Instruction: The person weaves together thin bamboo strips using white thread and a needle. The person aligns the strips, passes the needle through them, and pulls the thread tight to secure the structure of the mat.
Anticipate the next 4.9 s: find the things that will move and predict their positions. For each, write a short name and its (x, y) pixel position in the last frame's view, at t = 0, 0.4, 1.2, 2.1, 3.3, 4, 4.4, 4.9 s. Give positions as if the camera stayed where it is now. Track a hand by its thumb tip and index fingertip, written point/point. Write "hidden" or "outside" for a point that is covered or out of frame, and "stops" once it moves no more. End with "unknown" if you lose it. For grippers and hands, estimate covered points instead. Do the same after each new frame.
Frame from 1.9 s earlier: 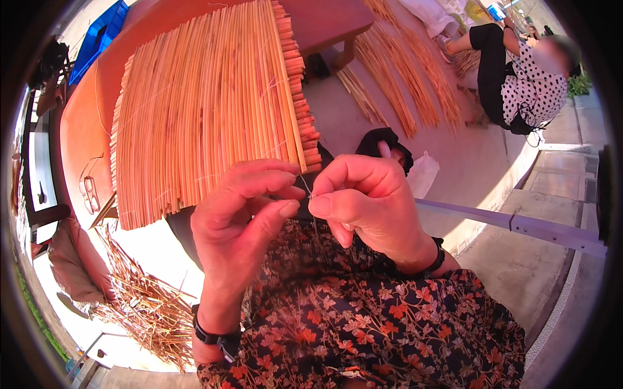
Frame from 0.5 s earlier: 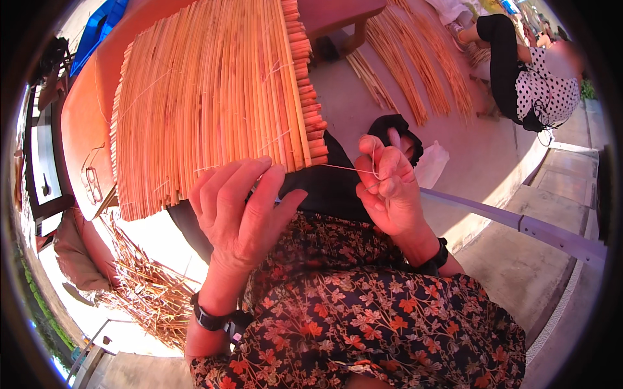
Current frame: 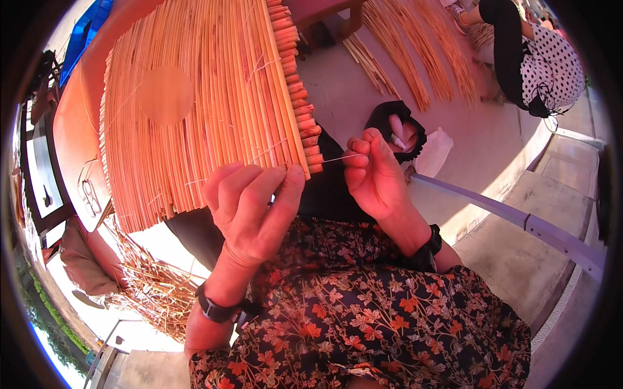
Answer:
bamboo strip mat: (202, 105) (207, 88) hidden hidden (105, 7) (256, 56) (271, 58) outside
sewing needle: hidden hidden hidden hidden (54, 137) hidden hidden (312, 35)
white thread: (337, 159) (332, 157) hidden hidden (87, 198) (346, 201) (345, 206) (313, 105)
left hand: (287, 181)/(295, 174) (283, 167)/(293, 162) unknown
right hand: (382, 137)/(371, 139) (374, 123)/(361, 131) unknown

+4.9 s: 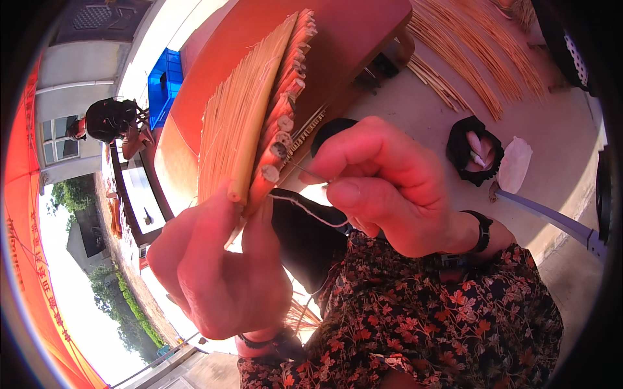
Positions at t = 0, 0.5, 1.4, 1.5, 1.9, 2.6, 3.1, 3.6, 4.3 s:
bamboo strip mat: (251, 115) (205, 96) (195, 102) (196, 102) (242, 103) (327, 127) (328, 127) (328, 124) (324, 128)
sewing needle: (310, 172) (196, 195) (189, 200) (190, 200) (282, 202) hidden hidden hidden hidden
white thread: (313, 214) (221, 209) (191, 194) (191, 194) (309, 235) hidden hidden hidden hidden
left hand: (245, 203)/(216, 186) (177, 201)/(132, 182) (172, 205)/(123, 191) (173, 206)/(125, 193) (255, 206)/(231, 200) (389, 205)/(400, 190) (390, 205)/(403, 191) (392, 194)/(406, 175) (392, 196)/(407, 173)
right hand: (337, 194)/(318, 183) (260, 200)/(214, 183) (245, 212)/(207, 193) (243, 211)/(206, 194) (307, 221)/(292, 207) (405, 197)/(402, 192) (406, 195)/(403, 193) (413, 182)/(411, 179) (418, 180)/(412, 176)

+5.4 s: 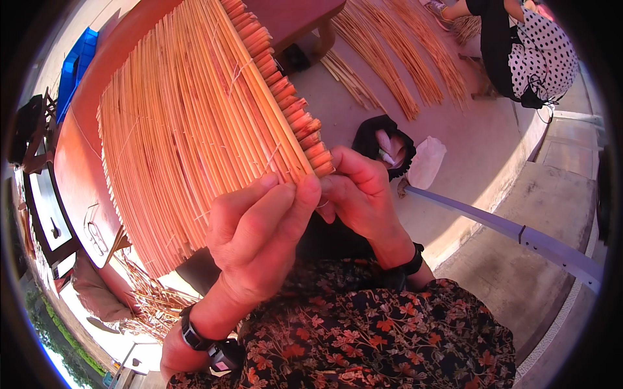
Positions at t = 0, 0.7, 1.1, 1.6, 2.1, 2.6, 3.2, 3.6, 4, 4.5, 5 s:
bamboo strip mat: (200, 131) (183, 133) (169, 143) (163, 166) (154, 237) (149, 246) (148, 246) (149, 243) (146, 249) (146, 245) (148, 239)
sewing needle: hidden hidden hidden hidden hidden hidden hidden hidden (200, 299) (136, 254) (154, 251)
white thread: (322, 204) hidden hidden (288, 193) hidden hidden hidden (208, 300) (191, 306) (167, 314) (183, 302)
left hand: (296, 199)/(310, 182) (288, 196)/(298, 180) (283, 198)/(294, 179) (298, 278)/(296, 256) (231, 285)/(259, 283) (228, 282)/(248, 281) (229, 289)/(251, 292) (225, 282)/(242, 274) (219, 288)/(239, 282) (230, 284)/(249, 289) (225, 279)/(244, 288)
right hand: (318, 178)/(311, 182) (310, 148)/(302, 170) (302, 144)/(287, 145) (254, 121)/(254, 109) (233, 236)/(238, 203) (233, 257)/(225, 242) (222, 287)/(221, 284) (202, 279)/(206, 273) (204, 298)/(202, 291) (149, 259)/(158, 268) (168, 261)/(169, 256)

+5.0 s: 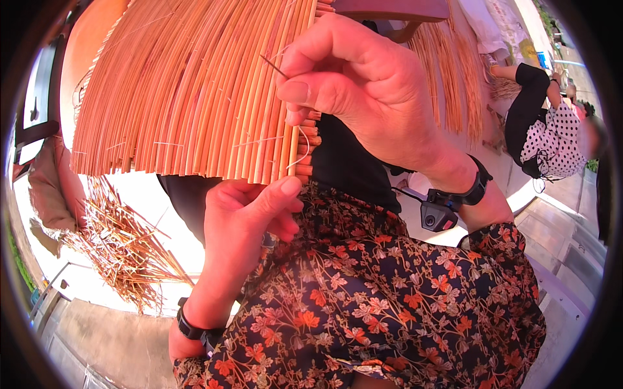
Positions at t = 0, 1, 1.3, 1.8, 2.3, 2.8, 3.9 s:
bamboo strip mat: (200, 86) (206, 77) (205, 78) (208, 78) (208, 66) hidden (212, 64)
sewing needle: (274, 66) (285, 44) (279, 57) hidden hidden hidden hidden
white thread: (306, 146) (290, 98) (307, 113) (302, 152) (289, 130) (286, 123) hidden
left hand: (289, 174)/(291, 199) (277, 182)/(288, 170) (274, 186)/(283, 172) (272, 184)/(283, 167) (269, 170)/(279, 148) unknown
right hand: (288, 88)/(290, 84) (290, 64)/(290, 68) (309, 71)/(292, 53) (330, 149)/(324, 141) (325, 127)/(315, 116) (328, 122)/(342, 106) (327, 136)/(346, 114)

